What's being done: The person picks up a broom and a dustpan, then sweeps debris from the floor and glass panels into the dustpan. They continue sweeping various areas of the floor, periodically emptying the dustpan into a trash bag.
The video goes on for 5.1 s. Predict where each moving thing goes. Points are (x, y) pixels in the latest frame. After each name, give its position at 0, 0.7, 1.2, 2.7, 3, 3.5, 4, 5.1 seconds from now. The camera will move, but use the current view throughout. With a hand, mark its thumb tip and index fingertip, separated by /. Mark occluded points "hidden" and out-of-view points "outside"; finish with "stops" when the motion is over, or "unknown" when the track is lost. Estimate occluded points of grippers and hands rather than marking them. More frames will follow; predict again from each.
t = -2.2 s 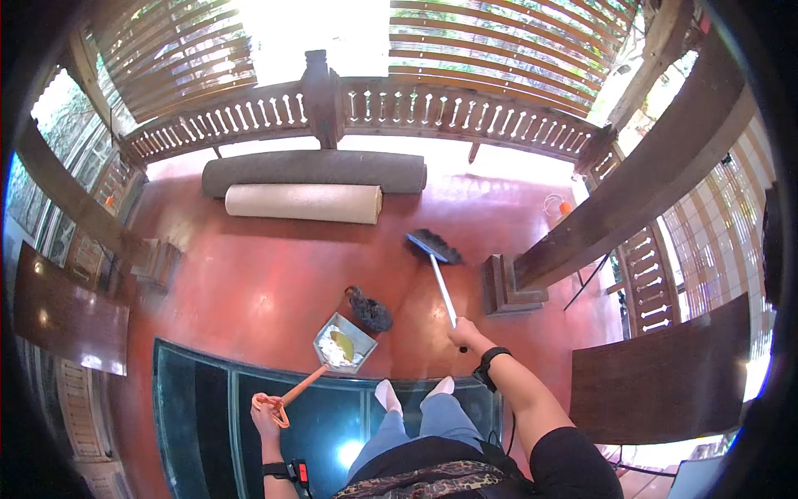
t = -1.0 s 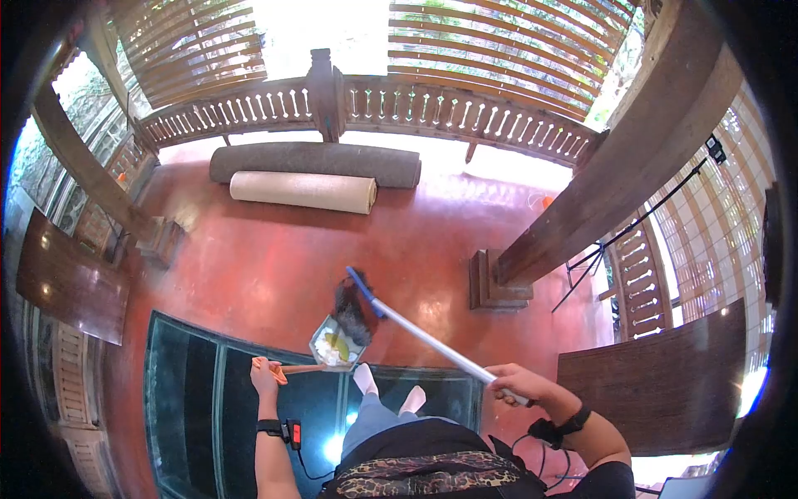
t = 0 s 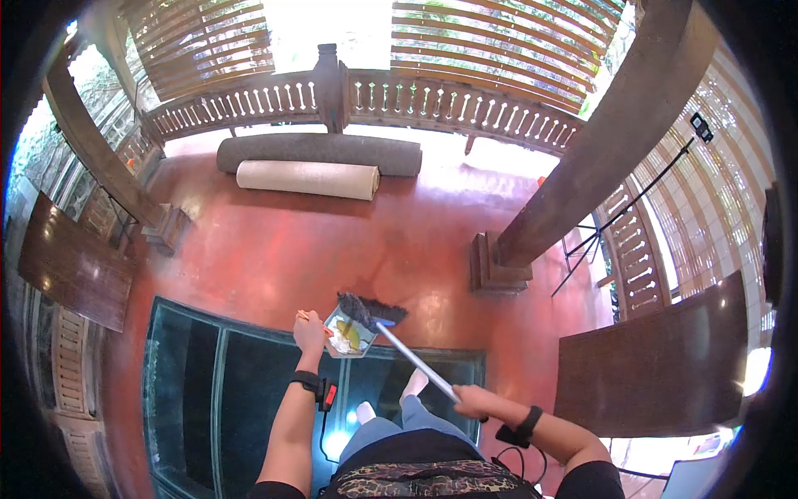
blue broom with white handle: (397, 342) (394, 405) (364, 427) (384, 331) (357, 369) (369, 420) (480, 402) (504, 384)
gray dustpan with orange handle: (349, 334) (328, 367) (340, 360) (310, 376) (311, 382) (320, 373) (397, 356) (413, 419)
crumpled black plastic bag: (355, 307) (311, 376) (298, 389) (325, 340) (312, 363) (306, 381) (435, 382) (425, 397)
left hand: (311, 315)/(313, 320) (275, 353)/(279, 357) (278, 355)/(285, 358) (268, 351)/(270, 354) (284, 341)/(282, 344) (277, 358)/(280, 362) (328, 362)/(334, 364) (328, 466)/(324, 460)
right hand: (458, 407)/(458, 399) outside/(489, 492) outside/(459, 488) (411, 406)/(413, 399) (417, 447)/(419, 437) (451, 498)/(448, 479) (573, 498)/(567, 481) (507, 451)/(512, 438)

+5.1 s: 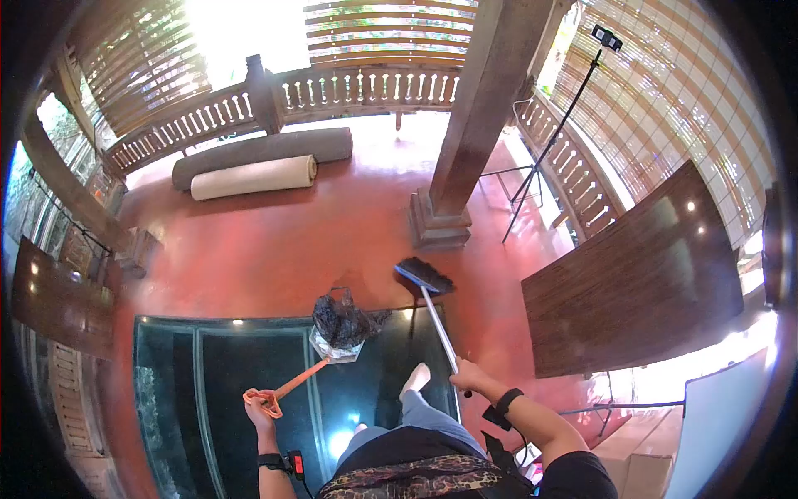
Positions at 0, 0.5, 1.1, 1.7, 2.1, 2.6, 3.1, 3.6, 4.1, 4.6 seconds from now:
blue broom with white handle: (430, 303) (334, 395) (313, 428) (323, 460) (419, 461) (539, 427) (537, 437) (532, 426) (469, 493) outside
gray dustpan with orange handle: (335, 343) (277, 420) (273, 439) (281, 445) (346, 449) (448, 433) (446, 445) (443, 449) (431, 467) (415, 487)
crumpled black plastic bag: (344, 321) (282, 402) (281, 420) (284, 435) (350, 435) (466, 413) (484, 422) (483, 424) (462, 475) outside
left hand: (259, 396)/(256, 392) (231, 449)/(231, 444) (229, 459)/(230, 455) (250, 444)/(253, 444) (300, 455)/(301, 454) (384, 450)/(385, 447) (421, 438)/(415, 436) (434, 431)/(424, 429) (427, 441)/(418, 438) (360, 485)/(361, 484)
right hand: (453, 376)/(459, 364) (398, 458)/(395, 443) (390, 483)/(391, 472) outside/(390, 492) outside (553, 485)/(549, 477) (574, 479)/(570, 474) (527, 475)/(527, 475) outside outside

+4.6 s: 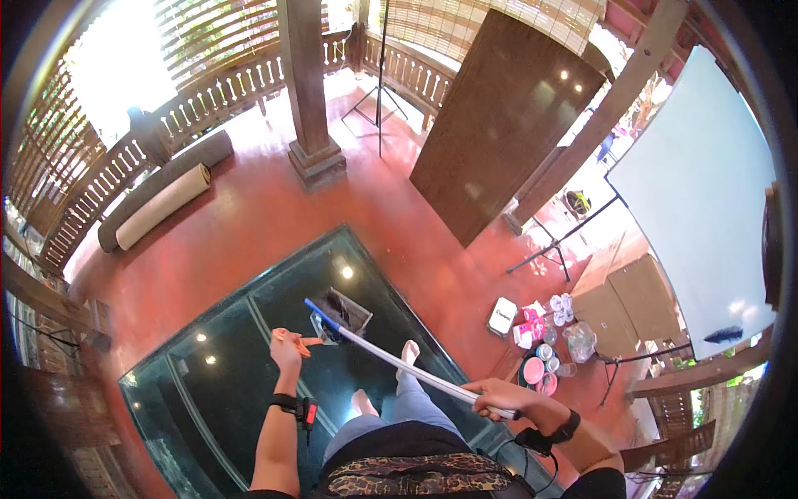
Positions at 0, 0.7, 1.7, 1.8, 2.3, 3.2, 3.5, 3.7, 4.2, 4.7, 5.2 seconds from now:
blue broom with white handle: (372, 348) (473, 310) (455, 356) (465, 339) (380, 320) (400, 477) (424, 465) (427, 412) outside outside (496, 448)
gray dustpan with orange handle: (339, 318) (369, 328) (349, 360) (344, 367) (313, 422) outside outside outside outside outside outside
crumpled black plastic bag: (332, 312) (362, 321) (345, 354) (341, 360) (317, 415) outside outside outside outside outside (403, 491)
left hand: (287, 331)/(289, 332) (286, 372)/(282, 366) (282, 414)/(279, 407) (277, 428)/(276, 423) outside outside outside outside outside outside outside
right hand: (475, 410)/(456, 394) (499, 379)/(497, 375) (538, 394)/(529, 391) (519, 379)/(515, 379) (420, 374)/(421, 365) (499, 497)/(489, 487) (511, 493)/(509, 486) (476, 450)/(476, 445) outside outside (542, 467)/(538, 466)

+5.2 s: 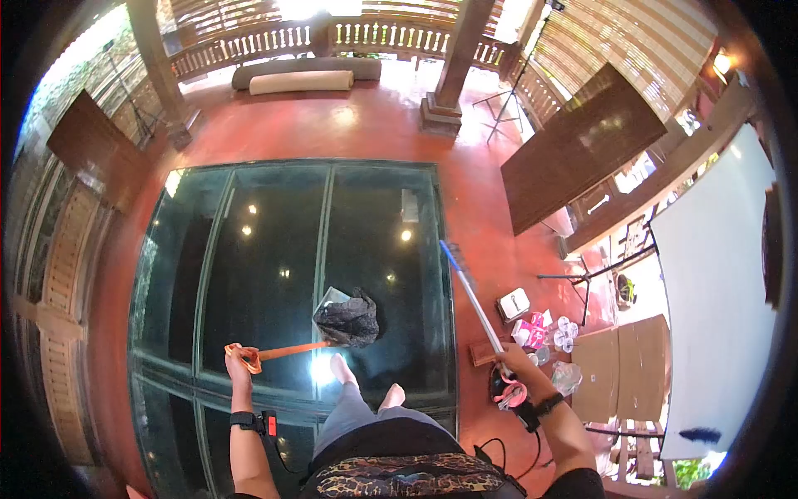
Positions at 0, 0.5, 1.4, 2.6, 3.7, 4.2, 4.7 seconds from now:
blue broom with white handle: (468, 288) (430, 338) (306, 446) (380, 462) (292, 474) (245, 464) (219, 373)
gray dustpan with orange handle: (334, 318) (308, 369) (268, 437) (295, 446) (279, 454) (249, 441) (213, 426)
crumpled black plastic bag: (350, 319) (333, 355) (261, 462) (311, 432) (278, 479) (267, 423) (229, 408)
left hand: (238, 348)/(242, 347) (245, 417)/(244, 414) (245, 407)/(241, 408) (276, 412)/(268, 411) (249, 429)/(247, 427) (199, 464)/(205, 463) (200, 482)/(200, 480)
right hand: (495, 356)/(491, 355) (455, 404)/(459, 406) outside/(391, 498) outside outside outside/(319, 498) (277, 415)/(279, 414)

